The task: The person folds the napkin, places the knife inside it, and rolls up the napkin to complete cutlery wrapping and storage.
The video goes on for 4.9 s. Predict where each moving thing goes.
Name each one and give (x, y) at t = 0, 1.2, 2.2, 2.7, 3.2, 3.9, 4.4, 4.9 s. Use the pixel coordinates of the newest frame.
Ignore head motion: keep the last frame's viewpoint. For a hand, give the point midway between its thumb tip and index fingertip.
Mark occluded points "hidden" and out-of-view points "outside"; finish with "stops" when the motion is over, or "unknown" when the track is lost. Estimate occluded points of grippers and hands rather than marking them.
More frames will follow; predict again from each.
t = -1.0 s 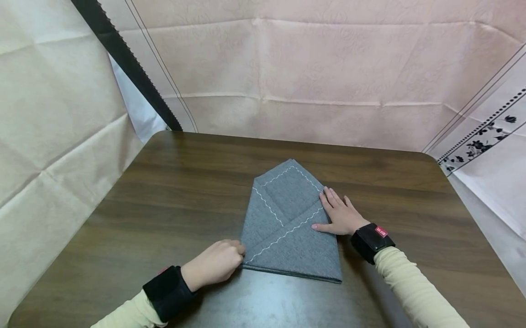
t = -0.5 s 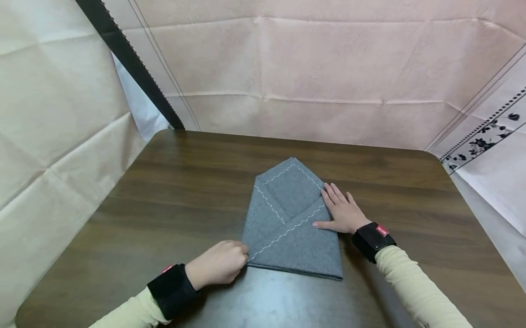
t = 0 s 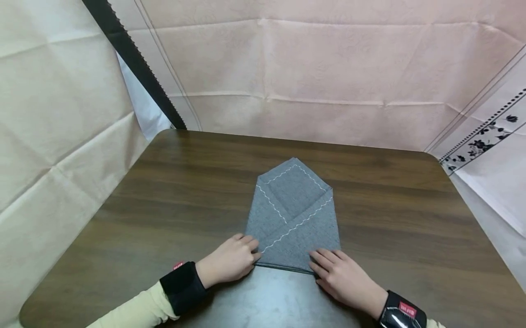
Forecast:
gray cloth napkin with white stitching: (294, 220) (294, 216) (294, 211) (293, 208) stops
left hand: (255, 260) (257, 254) (262, 244) (264, 231) (262, 227) (260, 235) (256, 232) (255, 235)
right hand: (307, 270) (317, 264) (323, 256) (318, 238) (320, 235) (319, 235) (321, 239) (326, 241)

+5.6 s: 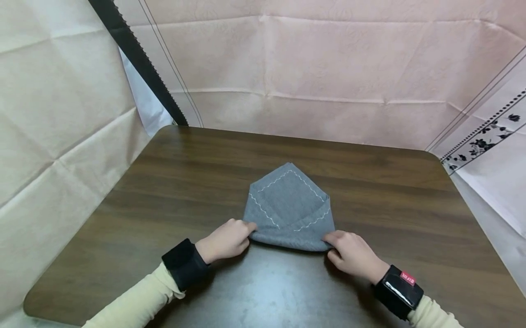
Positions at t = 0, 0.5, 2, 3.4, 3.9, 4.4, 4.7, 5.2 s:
left hand: (251, 234) (246, 222) (259, 225) (254, 224) (245, 219) (244, 210) stops
right hand: (324, 246) (325, 230) (315, 233) (325, 235) (325, 230) (324, 217) stops

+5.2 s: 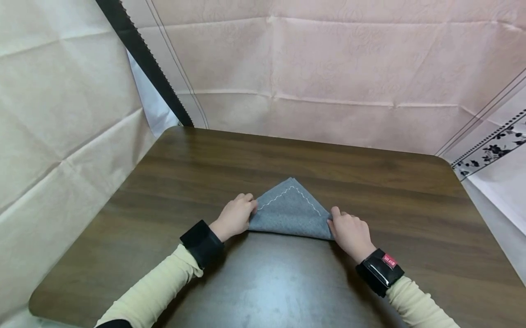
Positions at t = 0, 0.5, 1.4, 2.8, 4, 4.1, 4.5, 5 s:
gray cloth napkin with white stitching: (292, 213) (291, 213) (295, 229) (293, 221) (297, 231) (297, 228) (297, 225) (296, 222)
left hand: (248, 215) (250, 222) (251, 233) (257, 218) (259, 219) (259, 216) (267, 217) (277, 220)
right hand: (330, 220) (327, 223) (335, 247) (329, 224) (330, 227) (329, 222) (321, 220) (302, 225)

